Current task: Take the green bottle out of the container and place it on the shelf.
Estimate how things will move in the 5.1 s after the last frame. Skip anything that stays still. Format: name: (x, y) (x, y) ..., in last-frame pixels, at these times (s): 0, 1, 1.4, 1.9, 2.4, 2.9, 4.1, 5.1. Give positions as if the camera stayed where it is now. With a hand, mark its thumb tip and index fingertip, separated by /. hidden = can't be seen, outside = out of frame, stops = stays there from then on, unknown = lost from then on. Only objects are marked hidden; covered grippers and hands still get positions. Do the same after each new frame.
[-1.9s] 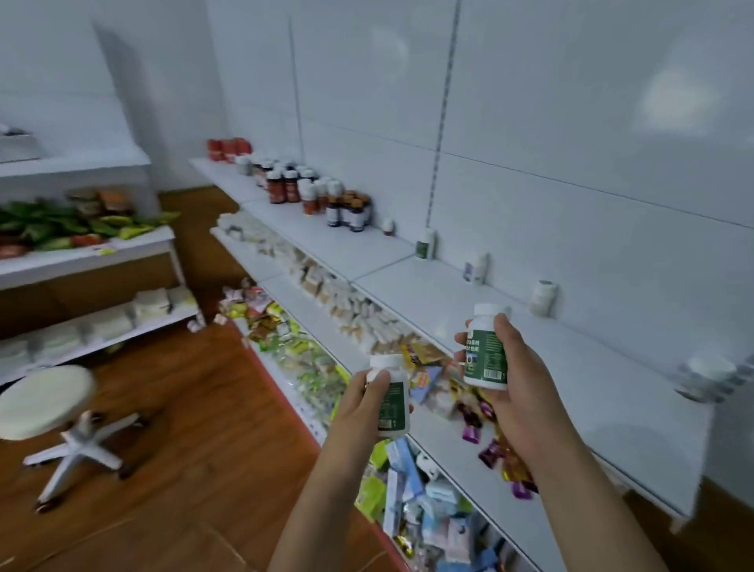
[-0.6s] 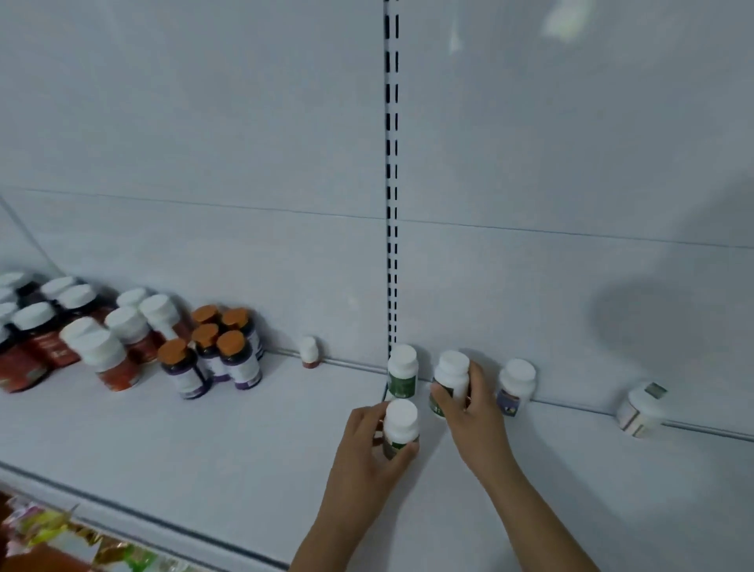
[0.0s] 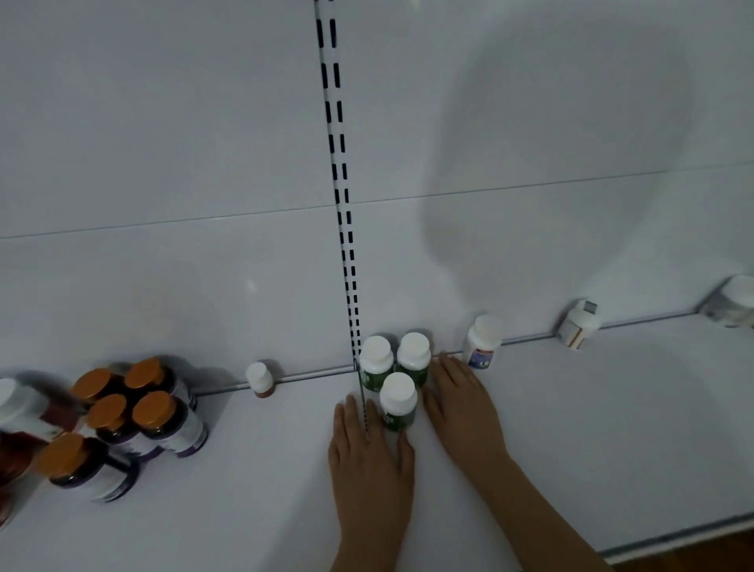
white bottle with green label: hidden hidden hidden hidden hidden (733, 426) (705, 461) outside
left hand: (402, 441)/(372, 412) outside outside outside outside outside/(722, 447) (734, 456)/(698, 471) outside
right hand: (428, 390)/(433, 367) outside outside outside outside outside (752, 463)/(753, 462) outside

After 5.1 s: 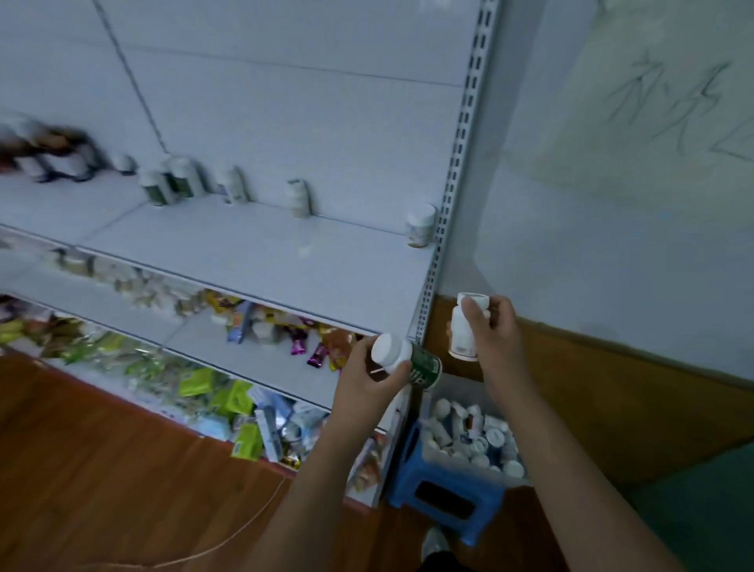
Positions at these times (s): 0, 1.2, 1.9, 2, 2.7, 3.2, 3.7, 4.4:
white bottle with green label: (406, 360) (162, 217) (173, 203) stops
white bottle with orange label: (469, 327) (221, 207) (234, 217) (248, 220) (316, 209) stops
left hand: (407, 363)/(397, 344) (166, 211)/(154, 199) (176, 213)/(154, 204) (170, 208)/(148, 206) (209, 229)/(226, 224) (286, 295)/(314, 290) (444, 453)/(466, 442) (467, 445)/(459, 438)
right hand: (461, 296)/(469, 305) (212, 210)/(222, 190) (227, 232)/(245, 222) (239, 235)/(258, 225) (275, 240)/(304, 248) (339, 264)/(374, 267) (577, 415)/(619, 413) (591, 411)/(614, 405)

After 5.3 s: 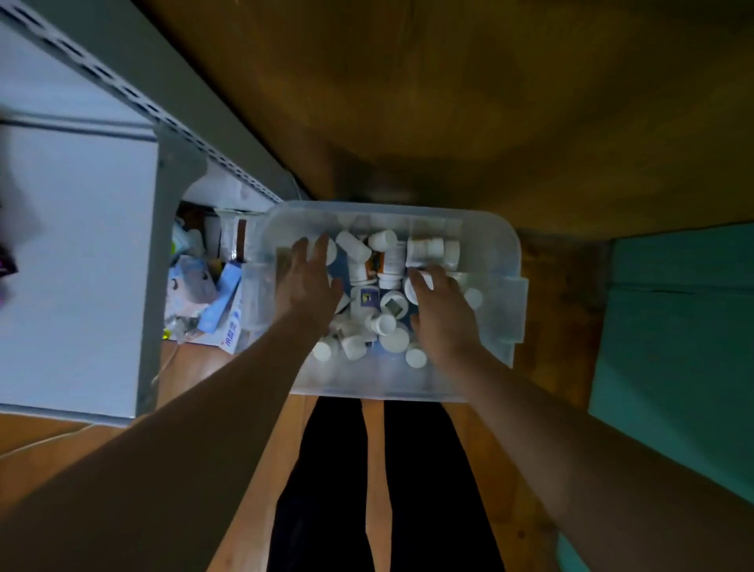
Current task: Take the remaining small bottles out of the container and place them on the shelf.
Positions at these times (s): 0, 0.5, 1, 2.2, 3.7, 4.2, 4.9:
white bottle with blue label: (323, 252) (327, 269) hidden hidden hidden hidden hidden
right hand: (419, 307)/(411, 269) (413, 305)/(438, 262) (487, 46)/outside unknown

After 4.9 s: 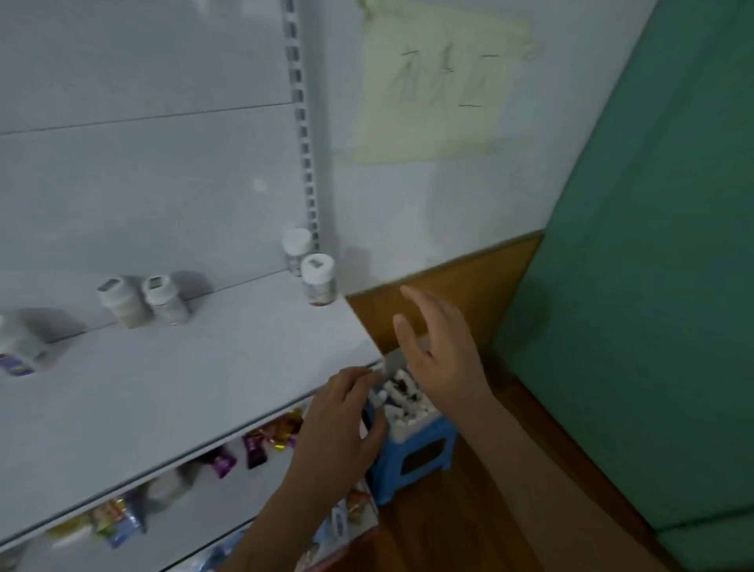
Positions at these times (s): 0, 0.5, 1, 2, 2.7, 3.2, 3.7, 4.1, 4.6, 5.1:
white bottle with blue label: hidden hidden hidden (398, 410) (397, 403) (403, 376) (436, 306) (457, 340) (352, 449) (123, 422)
white bottle with blue label: hidden hidden hidden hidden (413, 406) (422, 368) (457, 274) (462, 267) (370, 331) (220, 341)
left hand: (382, 405)/(383, 376) (513, 435)/(503, 409) (447, 359)/(436, 357) (399, 416)/(391, 403) (395, 409)/(383, 400) (410, 384)/(391, 377) (443, 310)/(419, 314) (452, 331)/(412, 337) (334, 425)/(302, 428) (145, 423)/(118, 421)
right hand: (399, 313)/(404, 287) (574, 320)/(576, 296) (482, 283)/(485, 268) (425, 408)/(406, 398) (417, 407)/(406, 400) (418, 362)/(419, 367) (459, 244)/(440, 277) (468, 259)/(434, 265) (364, 328)/(347, 328) (208, 349)/(204, 336)

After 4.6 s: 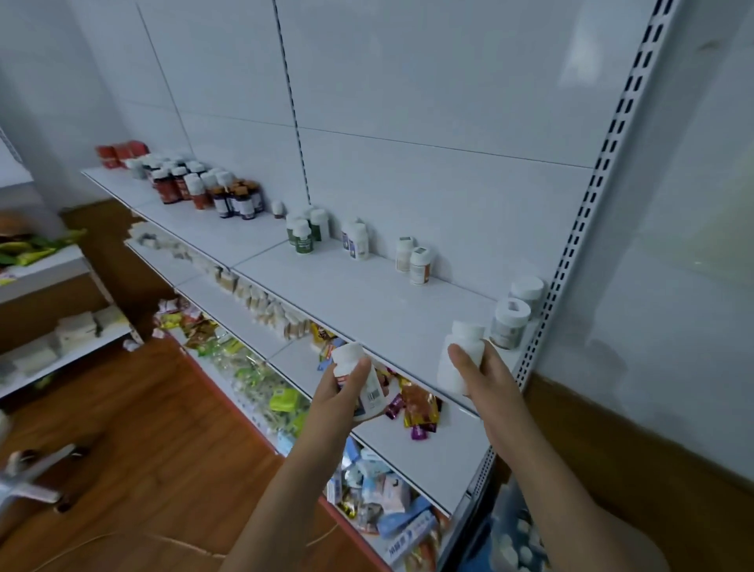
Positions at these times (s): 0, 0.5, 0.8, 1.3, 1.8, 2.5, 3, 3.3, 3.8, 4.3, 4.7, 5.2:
white bottle with blue label: (358, 381) (335, 288) (322, 267) (333, 243) (334, 237) (334, 237) (334, 237) (334, 237) (334, 237) (334, 237) (334, 237) hidden
white bottle with blue label: (461, 357) (402, 292) (386, 274) (379, 271) (391, 283) (383, 267) (345, 237) (318, 244) (313, 243) (316, 236) (324, 234) hidden
left hand: (367, 362)/(368, 359) (343, 300)/(340, 291) (334, 282)/(326, 265) (334, 264)/(330, 259) (329, 276)/(330, 272) (332, 276)/(337, 279) (326, 277)/(330, 275) (298, 275)/(309, 269) (297, 271)/(300, 258) (315, 249)/(311, 260) (325, 266)/(329, 262) (447, 384)/(473, 370)
right hand: (451, 345)/(451, 342) (395, 295)/(402, 288) (378, 282)/(389, 275) (370, 277)/(394, 282) (383, 300)/(401, 295) (377, 270)/(395, 268) (340, 248)/(359, 240) (310, 256)/(334, 247) (308, 260)/(332, 259) (335, 285)/(355, 286) (356, 276)/(377, 263) (539, 341)/(579, 343)

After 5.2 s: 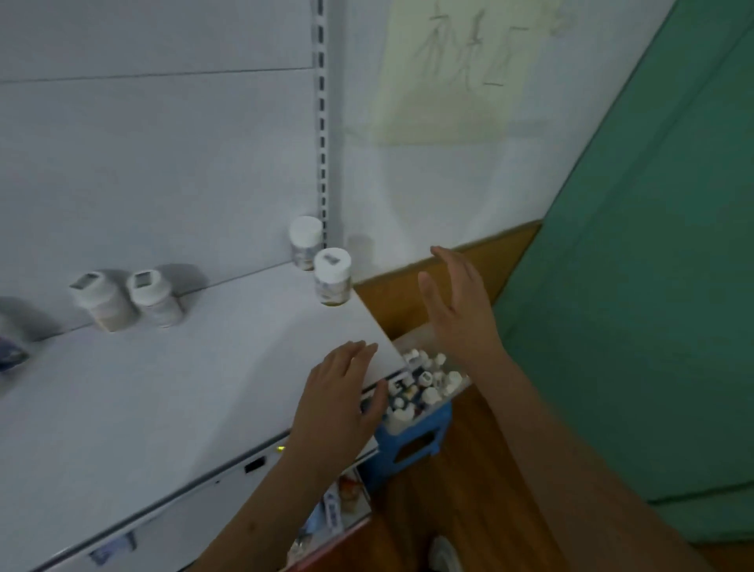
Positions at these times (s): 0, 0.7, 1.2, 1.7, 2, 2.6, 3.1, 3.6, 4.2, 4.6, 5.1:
white bottle with orange label: hidden hidden (392, 377) (392, 377) (392, 377) (388, 381) (399, 373) (429, 288) (331, 431) (179, 404) (111, 331)
white bottle with orange label: hidden hidden (406, 371) (406, 371) (406, 371) (401, 376) (419, 353) (455, 248) (375, 310) (253, 318) (179, 322)
left hand: (385, 380)/(374, 344) (486, 366)/(476, 357) (434, 369)/(421, 370) (403, 382)/(392, 385) (398, 381)/(388, 381) (397, 379)/(385, 383) (409, 372)/(398, 384) (447, 293)/(423, 291) (361, 426)/(323, 423) (212, 402)/(167, 400) (127, 343)/(114, 337)
right hand: (422, 272)/(432, 250) (540, 267)/(534, 255) (478, 296)/(477, 288) (432, 362)/(426, 354) (407, 377)/(406, 369) (401, 380)/(407, 376) (418, 355)/(421, 351) (457, 241)/(445, 240) (362, 331)/(353, 288) (240, 336)/(239, 306) (174, 344)/(176, 316)

